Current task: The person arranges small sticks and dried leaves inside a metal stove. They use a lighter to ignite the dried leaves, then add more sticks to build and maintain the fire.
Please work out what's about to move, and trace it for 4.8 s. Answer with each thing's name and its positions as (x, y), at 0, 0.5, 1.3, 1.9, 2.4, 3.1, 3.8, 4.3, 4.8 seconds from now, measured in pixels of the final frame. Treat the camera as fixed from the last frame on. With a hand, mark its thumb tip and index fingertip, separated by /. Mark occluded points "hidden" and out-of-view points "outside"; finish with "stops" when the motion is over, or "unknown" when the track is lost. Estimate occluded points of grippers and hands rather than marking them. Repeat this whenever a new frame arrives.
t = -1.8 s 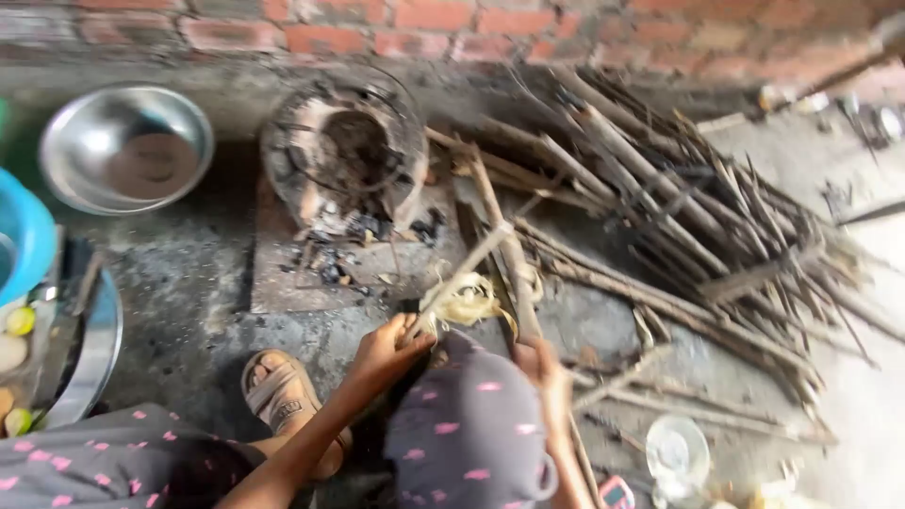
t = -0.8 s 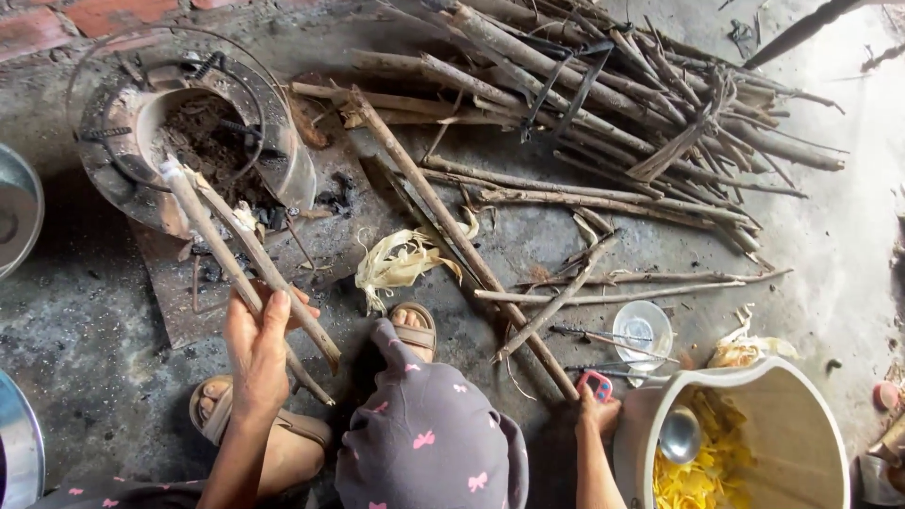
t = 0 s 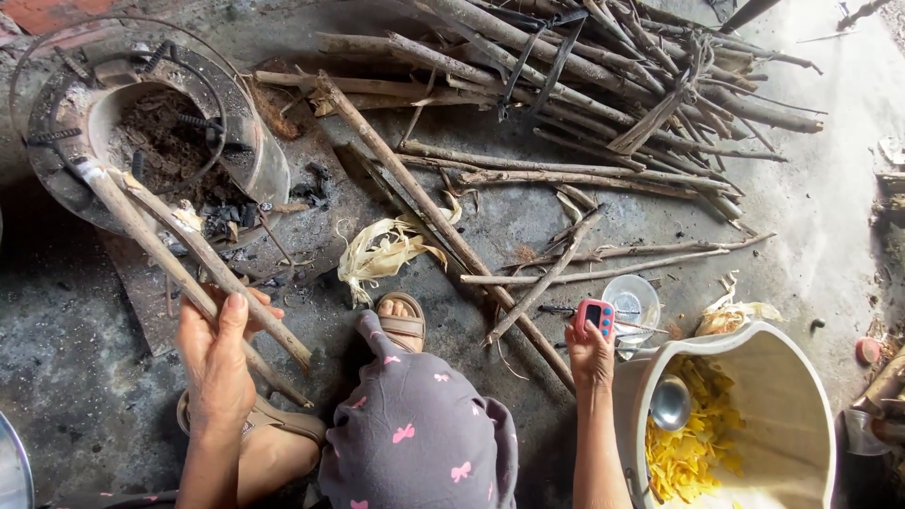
pair of thin wooden sticks: (198, 276) (192, 275) (176, 273) (154, 275) (148, 284) (135, 285) (150, 287) (153, 294) (150, 296)
small pink digital device: (595, 320) (591, 323) (585, 320) (588, 339) (582, 332) (562, 350) (565, 418) hidden hidden
left hand: (236, 294)/(235, 284) (229, 293)/(225, 285) (217, 294)/(213, 286) (198, 299)/(195, 290) (193, 299)/(189, 291) (176, 301)/(175, 292) (185, 305)/(187, 296) (183, 296)/(189, 296) (174, 292)/(181, 292)
right hand: (587, 323)/(605, 312) (598, 317)/(607, 317) (598, 321)/(600, 315) (597, 353)/(609, 348) (565, 334)/(595, 322) (544, 354)/(576, 348) (554, 409)/(576, 416) unknown

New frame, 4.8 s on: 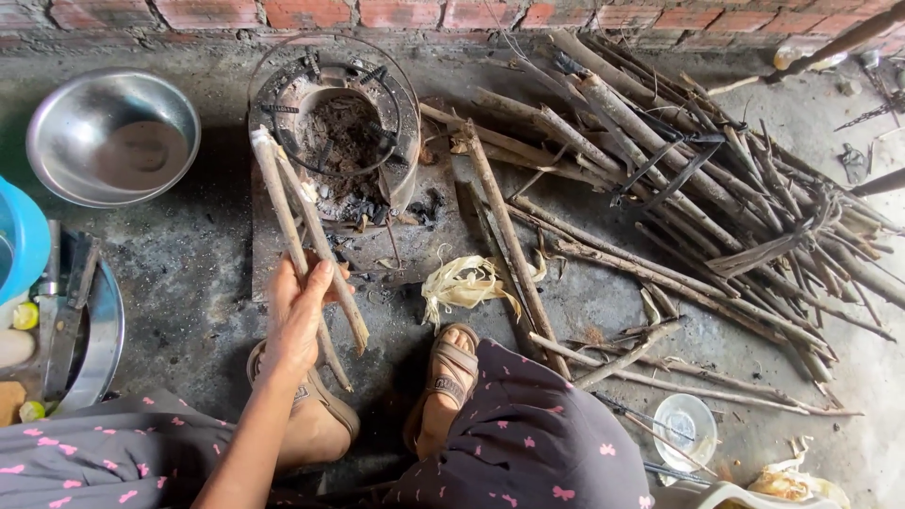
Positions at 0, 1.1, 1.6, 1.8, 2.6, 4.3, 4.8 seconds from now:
pair of thin wooden sticks: (308, 254) (267, 202) (311, 197) (332, 196) (314, 207) hidden hidden
left hand: (327, 259)/(328, 260) (255, 268)/(264, 242) (343, 280)/(348, 256) (374, 277)/(374, 268) (295, 290)/(290, 293) unknown
right hand: (589, 502)/(587, 472) (413, 289)/(397, 298) (383, 295)/(367, 304) (361, 312)/(352, 309) (563, 242)/(553, 244) unknown

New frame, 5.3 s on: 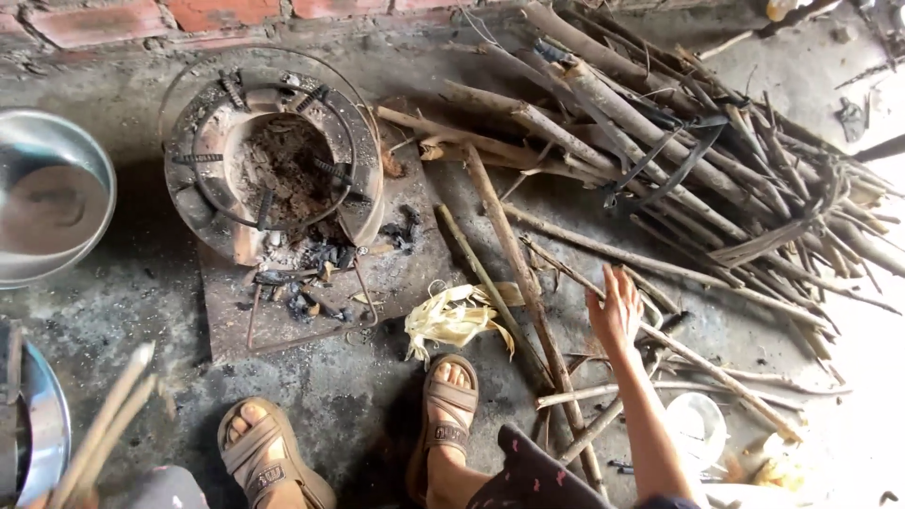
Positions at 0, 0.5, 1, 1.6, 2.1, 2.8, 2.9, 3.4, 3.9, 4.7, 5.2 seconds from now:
pair of thin wooden sticks: (110, 417) (164, 362) (41, 393) stops
long pale branch: (679, 351) (643, 284) (459, 313) (512, 280) (494, 171) (515, 213) (514, 212) (483, 263) (513, 285) (513, 272) (526, 280)
short pale stick piece: hidden hidden hidden (306, 323) (243, 143) (279, 151) (288, 153) (238, 181) stops
knobby pale stick piece: hidden hidden hidden hidden hidden hidden hidden hidden (319, 263) (269, 125) (285, 155)
left hand: (58, 470)/(70, 447) (182, 400)/(177, 408) (270, 392)/(253, 308) (285, 343)/(265, 351) (250, 192)/(265, 220) (257, 161)/(260, 158) (270, 154)/(275, 160) (371, 285)/(363, 211) (331, 268)/(303, 263) (289, 163)/(294, 155) (239, 134)/(253, 132)
right hand: (590, 291)/(606, 265) (596, 238)/(590, 236) (390, 327)/(383, 322) (549, 285)/(562, 268) (525, 226)/(520, 251) (538, 249)/(538, 274) (537, 249)/(537, 275) (497, 281)/(514, 276) (481, 261)/(505, 283) (498, 263)/(512, 285) (514, 264)/(524, 290)

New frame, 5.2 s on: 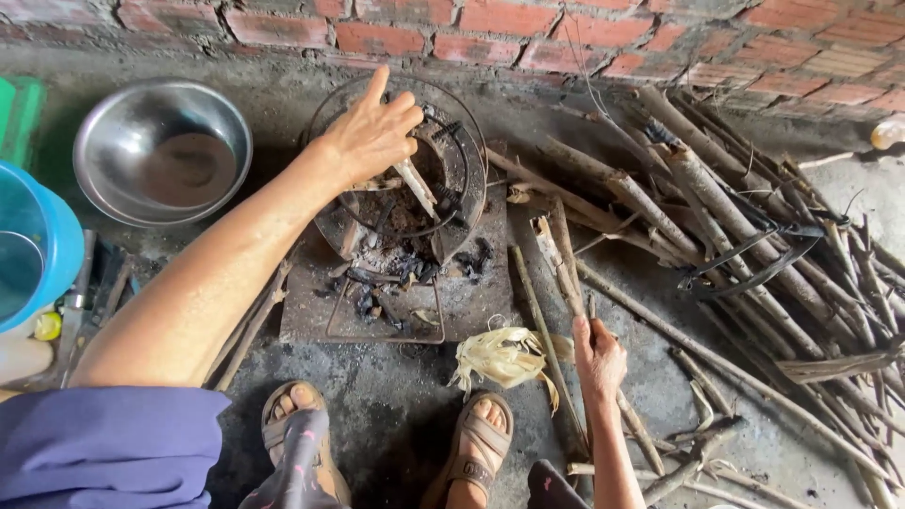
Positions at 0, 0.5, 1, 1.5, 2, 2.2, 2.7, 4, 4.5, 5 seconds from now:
long pale branch: (594, 339) (596, 341) (594, 335) (598, 341) (580, 360) (531, 340) (523, 375) (473, 426) (393, 298) (431, 332)
short brown stick piece: hidden hidden hidden hidden hidden hidden hidden hidden (608, 357) (602, 383)
left hand: (375, 147)/(387, 148) (378, 135)/(376, 138) (376, 169)/(381, 161) (391, 168)/(389, 170) (484, 268)/(516, 268) (475, 323)/(471, 308) (465, 361)/(433, 350) (457, 431)/(430, 407) (365, 357)/(372, 318) (437, 395)/(406, 354)
right hand: (582, 320)/(584, 348) (592, 322)/(590, 348) (591, 322)/(590, 351) (592, 320)/(589, 347) (544, 341)/(553, 353) (541, 362)/(553, 335) (543, 390)/(563, 387) unknown

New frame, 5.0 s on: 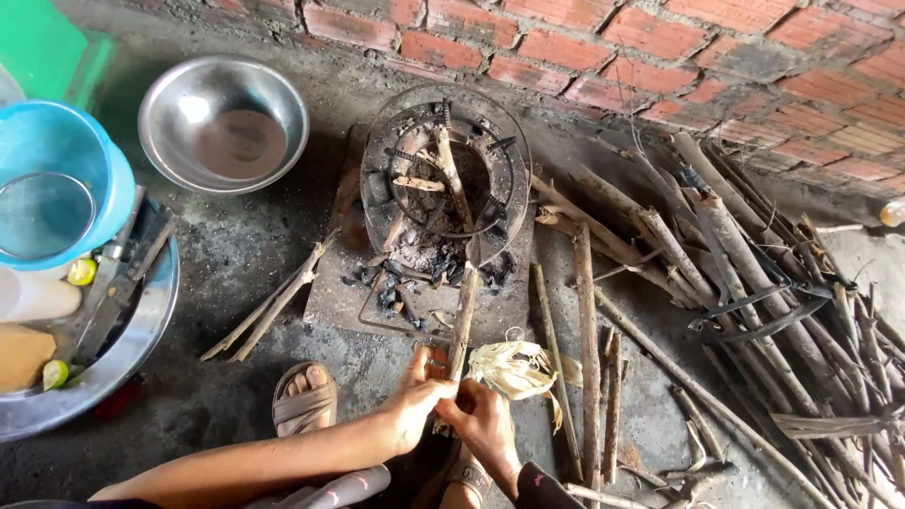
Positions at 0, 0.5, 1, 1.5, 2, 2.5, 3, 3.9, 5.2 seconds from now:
long pale branch: (461, 332) (469, 277) (462, 273) (470, 264) (472, 267) (462, 235) stops
dried corn husk: (512, 369) (512, 369) (512, 369) (512, 369) (512, 369) (512, 369) (512, 369) (505, 377) (485, 355)
left hand: (458, 394)/(430, 351) (437, 387)/(437, 367) (392, 251)/(398, 244) (413, 273)/(418, 267) (410, 283)/(415, 275) (410, 292)/(412, 290) (399, 301)/(403, 299) (415, 337)/(418, 345) (503, 368)/(497, 337)
right hand: (438, 399)/(461, 413) (469, 336)/(481, 340) (458, 318)/(475, 326) (469, 317)/(479, 323) (469, 331)/(478, 340) (460, 291)/(474, 290) (493, 303)/(505, 297) (541, 369)/(521, 354) (474, 407)/(472, 404)

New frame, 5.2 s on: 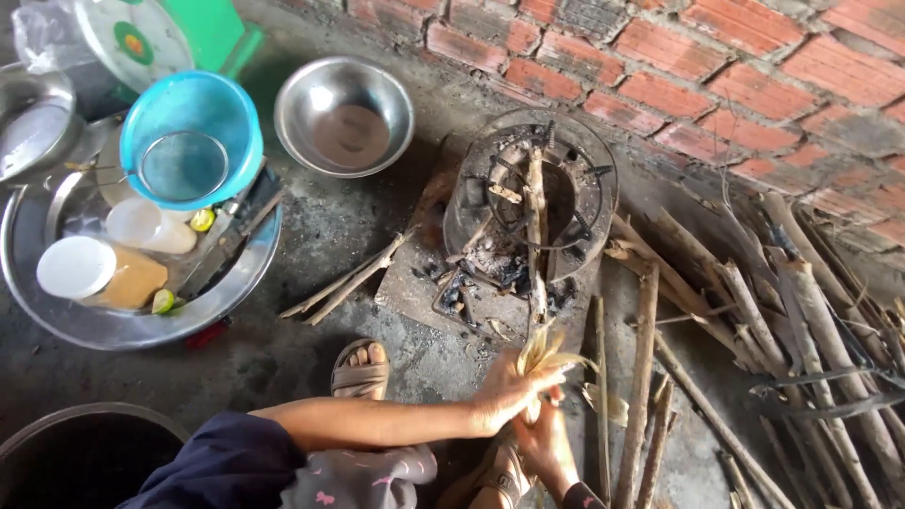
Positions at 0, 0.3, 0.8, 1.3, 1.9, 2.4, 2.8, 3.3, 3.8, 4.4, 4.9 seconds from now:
dried corn husk: (539, 368) (488, 398) (524, 401) (527, 389) (518, 399) (550, 308) (406, 222) (393, 196) (403, 213) (429, 203) (431, 195)
red lighter: (209, 334) (209, 334) (209, 334) (214, 331) (221, 347) (369, 288) (379, 194) (368, 179) (368, 163) (390, 190) (399, 203)
left hand: (560, 381)/(557, 351) (485, 307)/(477, 350) (223, 358)/(205, 337) (209, 357)/(196, 343) (222, 361)/(207, 354) (396, 318)/(415, 284) (422, 213)/(421, 213) (406, 188)/(407, 193) (399, 154)/(391, 187) (405, 197)/(408, 188) (406, 185)/(419, 217)
right hand: (516, 417)/(515, 415) (487, 433)/(484, 428) (539, 444)/(550, 419) (535, 413)/(521, 412) (511, 430)/(505, 449) (542, 339)/(541, 342) (413, 236)/(430, 251) (408, 227)/(409, 207) (423, 222)/(420, 221) (453, 206)/(439, 219) (458, 201)/(445, 211)

